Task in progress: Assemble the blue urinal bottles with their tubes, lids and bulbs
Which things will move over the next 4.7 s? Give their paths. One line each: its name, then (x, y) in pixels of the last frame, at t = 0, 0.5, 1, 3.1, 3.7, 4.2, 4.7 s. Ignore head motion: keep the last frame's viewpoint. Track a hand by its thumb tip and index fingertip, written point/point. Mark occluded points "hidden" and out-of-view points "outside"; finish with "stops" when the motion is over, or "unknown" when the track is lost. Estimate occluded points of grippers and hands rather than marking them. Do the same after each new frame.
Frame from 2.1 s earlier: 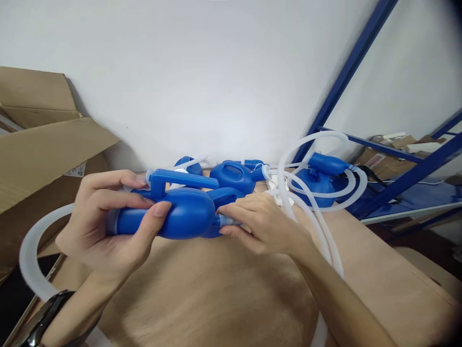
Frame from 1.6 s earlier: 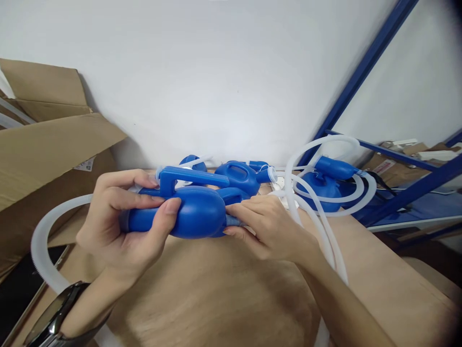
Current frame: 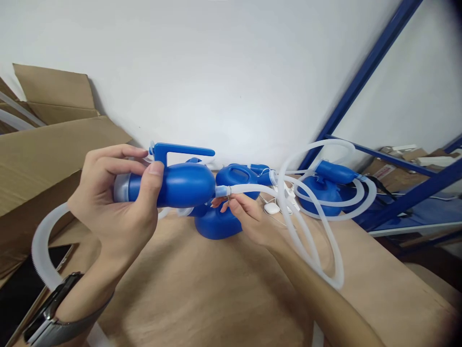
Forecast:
blue bulb receiver with handle: (173, 186) (180, 188) (175, 188) hidden (154, 172) (217, 215) (233, 228)
translucent corrugated tube with lid: (40, 246) (47, 243) (42, 245) hidden (257, 209) (242, 225) (251, 178)
right hand: (230, 197)/(219, 211) (221, 195)/(216, 210) (214, 198)/(215, 218) (249, 205)/(247, 183) (252, 182)/(253, 170) (238, 201)/(232, 189) (240, 202)/(235, 200)

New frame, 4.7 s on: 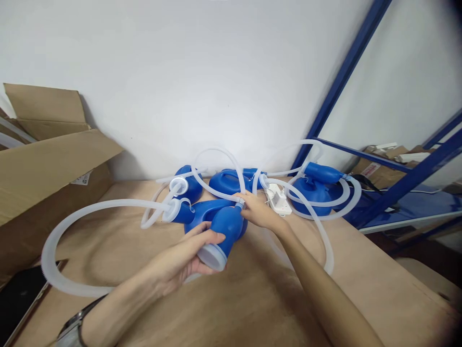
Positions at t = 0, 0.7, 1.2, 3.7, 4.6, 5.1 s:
blue bulb receiver with handle: (224, 233) (214, 229) (216, 228) (71, 153) (117, 176) (116, 179)
blue urinal bottle: (211, 220) (219, 228) (208, 230) (92, 209) (128, 207) (129, 209)
translucent corrugated tube with lid: (241, 183) (235, 229) (231, 186) (63, 83) (124, 115) (129, 116)
blue urinal bottle: (188, 182) (188, 182) (188, 182) hidden (194, 212) (201, 226)
translucent corrugated tube: (147, 220) (147, 220) (147, 220) hidden (178, 263) (137, 252)
translucent lid with strap: (178, 185) hidden hidden hidden (222, 225) (183, 251)
left hand: (226, 235)/(211, 221) (214, 226)/(213, 207) (226, 255)/(220, 206) (58, 167)/(16, 147) (110, 183)/(95, 187) unknown
right hand: (232, 207)/(228, 205) (227, 219)/(224, 212) (223, 219)/(213, 210) unknown

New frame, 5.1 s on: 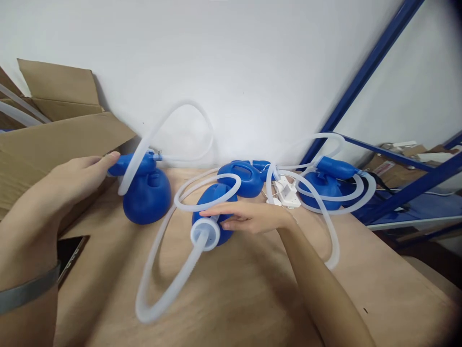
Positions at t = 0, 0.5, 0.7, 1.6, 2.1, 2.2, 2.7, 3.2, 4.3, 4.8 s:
translucent corrugated tube with lid: (147, 97) (163, 97) stops
blue urinal bottle: (217, 212) (218, 224) (224, 223) (245, 243) (244, 243) (243, 243) (240, 236) stops
translucent corrugated tube: (162, 231) (190, 190) (190, 188) (193, 179) (197, 179) (197, 178) (188, 178) stops
translucent lid with strap: (205, 233) (196, 232) (195, 227) (203, 237) (195, 230) (192, 229) (169, 219) hidden hidden hidden
white sealing ring: hidden hidden hidden hidden (209, 232) (209, 232) (209, 232) (203, 220) (208, 216) (207, 217)
right hand: (220, 226)/(197, 217) (208, 213)/(199, 212) (209, 209)/(197, 205) (218, 258)/(205, 206) (213, 251)/(208, 223) (215, 252)/(210, 224) (211, 240)/(208, 212) (211, 239)/(208, 209) (212, 240)/(212, 213) (211, 241)/(212, 215)

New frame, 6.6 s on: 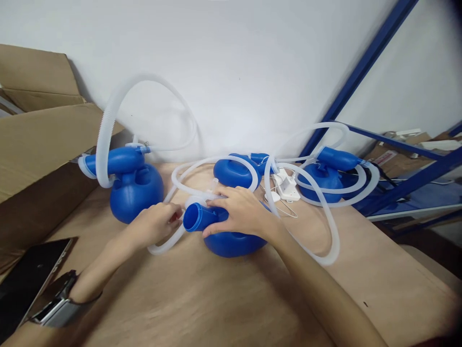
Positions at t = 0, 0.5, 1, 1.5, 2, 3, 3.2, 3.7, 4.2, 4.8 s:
blue urinal bottle: (235, 232) (240, 230) (234, 225) (235, 228) (245, 238) (241, 233) (240, 233) (237, 232) (235, 233) (239, 226)
translucent lid with strap: (197, 200) (197, 200) (184, 212) (171, 224) (193, 214) (217, 203) stops
left hand: (180, 219)/(175, 224) (196, 207)/(191, 214) (201, 224)/(198, 197) (196, 228)/(193, 219) (180, 249)/(194, 234) (193, 225)/(200, 206) (187, 226)/(196, 204) (188, 259)/(202, 199) (191, 258)/(207, 216) (195, 234)/(210, 205)
right hand: (201, 233)/(207, 208) (234, 237)/(218, 201) (228, 219)/(220, 202) (230, 227)/(222, 212) (248, 239)/(235, 222) (238, 232)/(230, 212) (233, 233)/(222, 210) (269, 195)/(254, 180) (228, 187)/(221, 174) (245, 168)/(245, 163)

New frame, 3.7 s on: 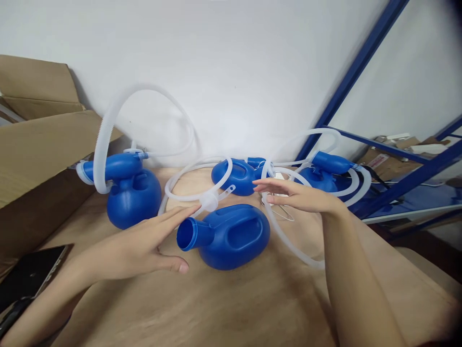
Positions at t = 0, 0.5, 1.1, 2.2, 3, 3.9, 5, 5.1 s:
blue urinal bottle: (232, 236) (231, 238) (235, 231) (221, 236) (219, 240) (232, 257) (234, 263) (234, 263)
translucent corrugated tube: (173, 179) (173, 179) (173, 179) (173, 179) (163, 169) (166, 183) (176, 213) (176, 213)
blue bulb receiver with handle: hidden hidden hidden hidden (234, 127) (227, 170) (218, 186) (216, 187)
left hand: (184, 264)/(198, 203) (187, 263)/(203, 220) (191, 239)/(206, 210) (173, 239)/(186, 223) (182, 233)/(197, 208) (202, 233)/(199, 212) (177, 189)/(192, 193) (176, 190)/(191, 194)
right hand: (263, 199)/(250, 184) (224, 191)/(217, 179) (241, 172)/(241, 168) unknown

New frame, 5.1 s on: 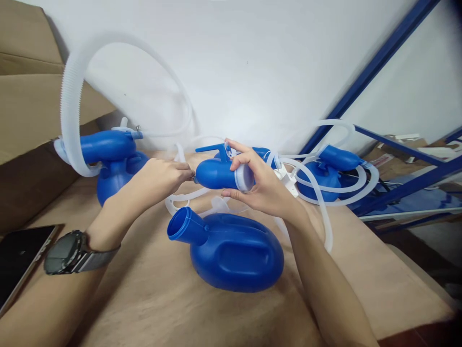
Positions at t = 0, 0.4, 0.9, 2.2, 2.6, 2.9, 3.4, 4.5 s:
translucent corrugated tube: (175, 200) (171, 197) (201, 192) (168, 167) (167, 169) (168, 159) (173, 159) (173, 159)
blue bulb receiver with handle: (222, 174) (223, 174) (224, 166) (220, 186) (237, 168) (227, 173) (210, 184) (207, 198)
left hand: (176, 174)/(192, 180) (177, 176)/(188, 182) (205, 185)/(205, 170) (213, 209)/(218, 199) (207, 206)/(176, 210) (200, 194)/(198, 188) (191, 195)/(204, 171) (217, 209)/(213, 190)
right hand: (218, 196)/(229, 173) (223, 192)/(232, 169) (227, 171)/(236, 150) (226, 203)/(223, 188) (247, 185)/(253, 170) (234, 184)/(243, 172) (212, 195)/(219, 183) (218, 175)/(221, 179)

